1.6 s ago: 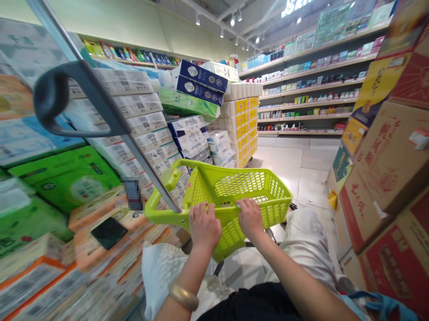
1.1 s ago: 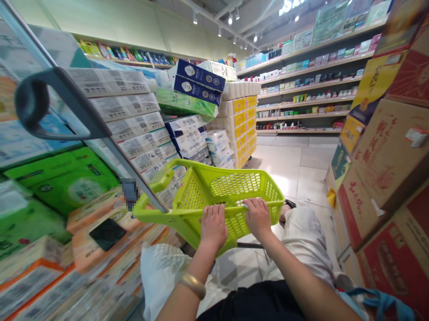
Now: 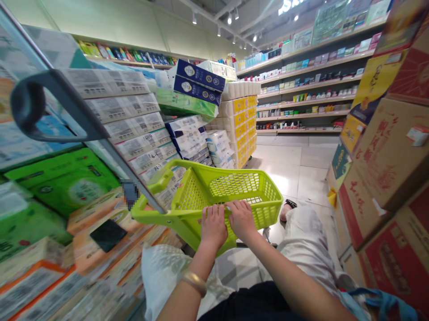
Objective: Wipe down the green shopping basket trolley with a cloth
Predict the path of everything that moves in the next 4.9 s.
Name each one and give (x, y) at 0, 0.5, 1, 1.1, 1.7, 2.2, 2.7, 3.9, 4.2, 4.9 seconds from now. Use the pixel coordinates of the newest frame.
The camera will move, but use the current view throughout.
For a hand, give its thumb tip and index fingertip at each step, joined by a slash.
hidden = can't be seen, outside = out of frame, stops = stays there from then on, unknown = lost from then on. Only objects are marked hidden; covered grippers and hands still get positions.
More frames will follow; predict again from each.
small white cloth: (229, 208) (234, 206) (242, 204) (237, 206) (244, 204) (231, 207) (230, 208) (242, 208) (241, 208) (250, 201)
right hand: (234, 212)/(226, 206) (239, 210)/(231, 205) (247, 209)/(239, 204) (240, 210)/(233, 205) (250, 209)/(242, 204) (236, 212)/(228, 206) (236, 214)/(228, 208) (248, 214)/(240, 207) (246, 213)/(238, 207) (255, 206)/(247, 200)

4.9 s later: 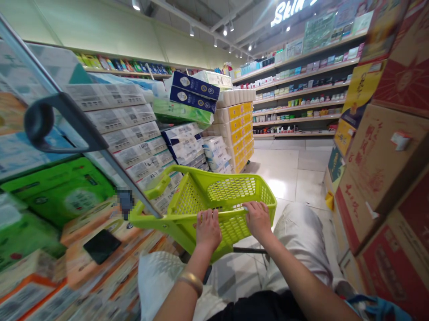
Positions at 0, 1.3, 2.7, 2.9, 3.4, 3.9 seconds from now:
green shopping basket trolley: (213, 204) (216, 199) (226, 193) (226, 190) (227, 188) (228, 186)
small white cloth: (245, 208) (239, 204) (257, 207) (250, 206) (247, 215) (245, 217)
left hand: (215, 226)/(217, 213) (217, 220)/(218, 208) (219, 214)/(219, 194) (233, 223)/(236, 201) (226, 224)/(228, 202) (240, 233)/(242, 210)
right hand: (251, 213)/(242, 206) (241, 209)/(234, 204) (260, 211)/(253, 203) (255, 213)/(247, 204) (252, 222)/(242, 212) (246, 226)/(236, 219)

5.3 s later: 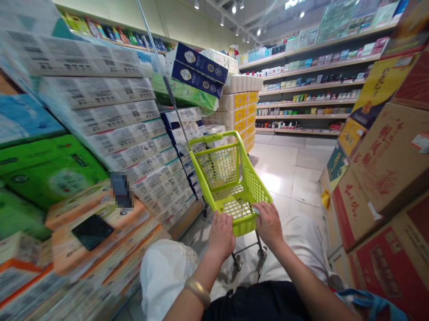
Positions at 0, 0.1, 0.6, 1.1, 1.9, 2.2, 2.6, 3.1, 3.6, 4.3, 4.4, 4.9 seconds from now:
small white cloth: (255, 210) (253, 210) (255, 210) (255, 212) (264, 206) (244, 218) (244, 219) (241, 220) (244, 219) (234, 225) (231, 227) (231, 226)
left hand: (231, 232)/(233, 220) (231, 233)/(233, 220) (231, 233)/(234, 222) (230, 233)/(233, 222) (230, 234)/(234, 223) (230, 236)/(235, 223) (225, 233)/(228, 215) (225, 235)/(227, 214) stops
right hand: (259, 216)/(250, 206) (257, 218)/(247, 207) (259, 217)/(249, 207) (259, 217)/(249, 208) (268, 212)/(258, 204) (250, 225)/(239, 215) (249, 226)/(238, 214) (245, 228)/(235, 216) (248, 227)/(238, 216) (239, 229)/(230, 222) (236, 232)/(226, 224) (237, 231)/(227, 224)

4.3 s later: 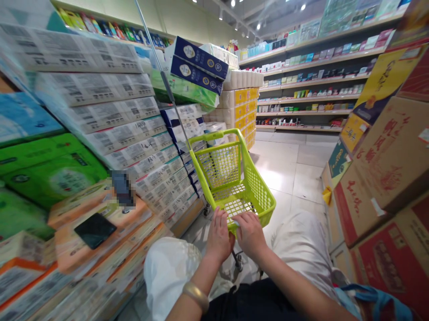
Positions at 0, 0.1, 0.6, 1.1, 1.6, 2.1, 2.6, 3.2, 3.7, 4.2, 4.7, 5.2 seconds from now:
small white cloth: (237, 222) (233, 224) (233, 223) (251, 216) (256, 216) (250, 219) (257, 219) (241, 219) (233, 220) (236, 222) (237, 221) (238, 217)
left hand: (227, 232)/(229, 215) (226, 233)/(228, 216) (226, 233)/(228, 216) (225, 234)/(228, 219) (223, 235)/(226, 221) (222, 236)/(226, 222) (219, 237)/(224, 223) (203, 223)/(208, 207) (222, 232)/(227, 217) (232, 235)/(234, 225) (238, 237)/(239, 225) (236, 238)/(238, 230)
right hand: (242, 226)/(233, 219) (239, 229)/(229, 221) (239, 228)/(230, 221) (255, 223)/(245, 216) (259, 220)/(249, 215) (254, 223)/(245, 219) (262, 222)/(252, 219) (245, 225)/(235, 217) (241, 223)/(228, 218) (244, 224)/(230, 219) stops

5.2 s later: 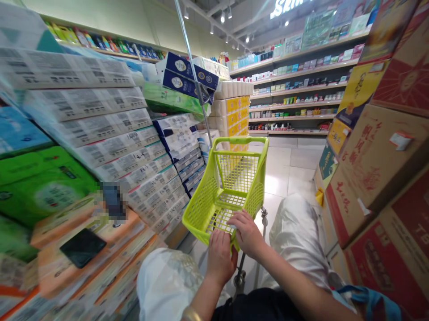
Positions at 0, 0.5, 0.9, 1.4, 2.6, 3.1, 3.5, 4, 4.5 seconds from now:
small white cloth: (232, 225) (234, 215) (233, 217) (235, 216) (234, 215) (241, 210) (243, 209) (247, 204) (222, 226)
left hand: (231, 246)/(232, 238) (224, 251)/(226, 245) stops
right hand: (238, 231)/(225, 225) (239, 222)/(227, 217) (238, 223)/(225, 220) (240, 221)/(227, 218) (239, 224)/(227, 216) (239, 218)/(239, 203) (240, 213)/(245, 202) (243, 209)/(250, 198) (232, 233)/(218, 225)

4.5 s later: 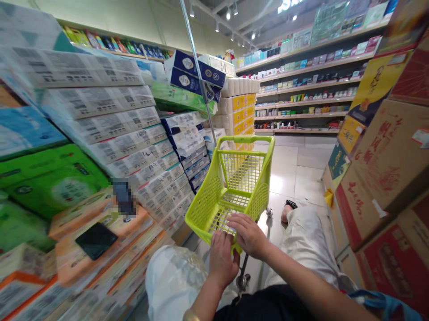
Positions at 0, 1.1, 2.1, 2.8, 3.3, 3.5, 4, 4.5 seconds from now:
small white cloth: (231, 223) (242, 211) (230, 226) (240, 209) (239, 213) (255, 193) (251, 198) (237, 200)
left hand: (234, 250)/(236, 239) (231, 251)/(234, 243) (225, 247)/(224, 246) (242, 224)/(237, 209) (241, 229)/(234, 211) (241, 230)/(234, 212) (243, 230)/(234, 211) (233, 224)/(230, 210)
right hand: (240, 230)/(226, 222) (246, 217)/(237, 216) (234, 232)/(226, 228) (238, 216)/(243, 201) (239, 218)/(244, 203) (252, 197)/(258, 187) (248, 205)/(253, 191) (246, 206)/(234, 198)

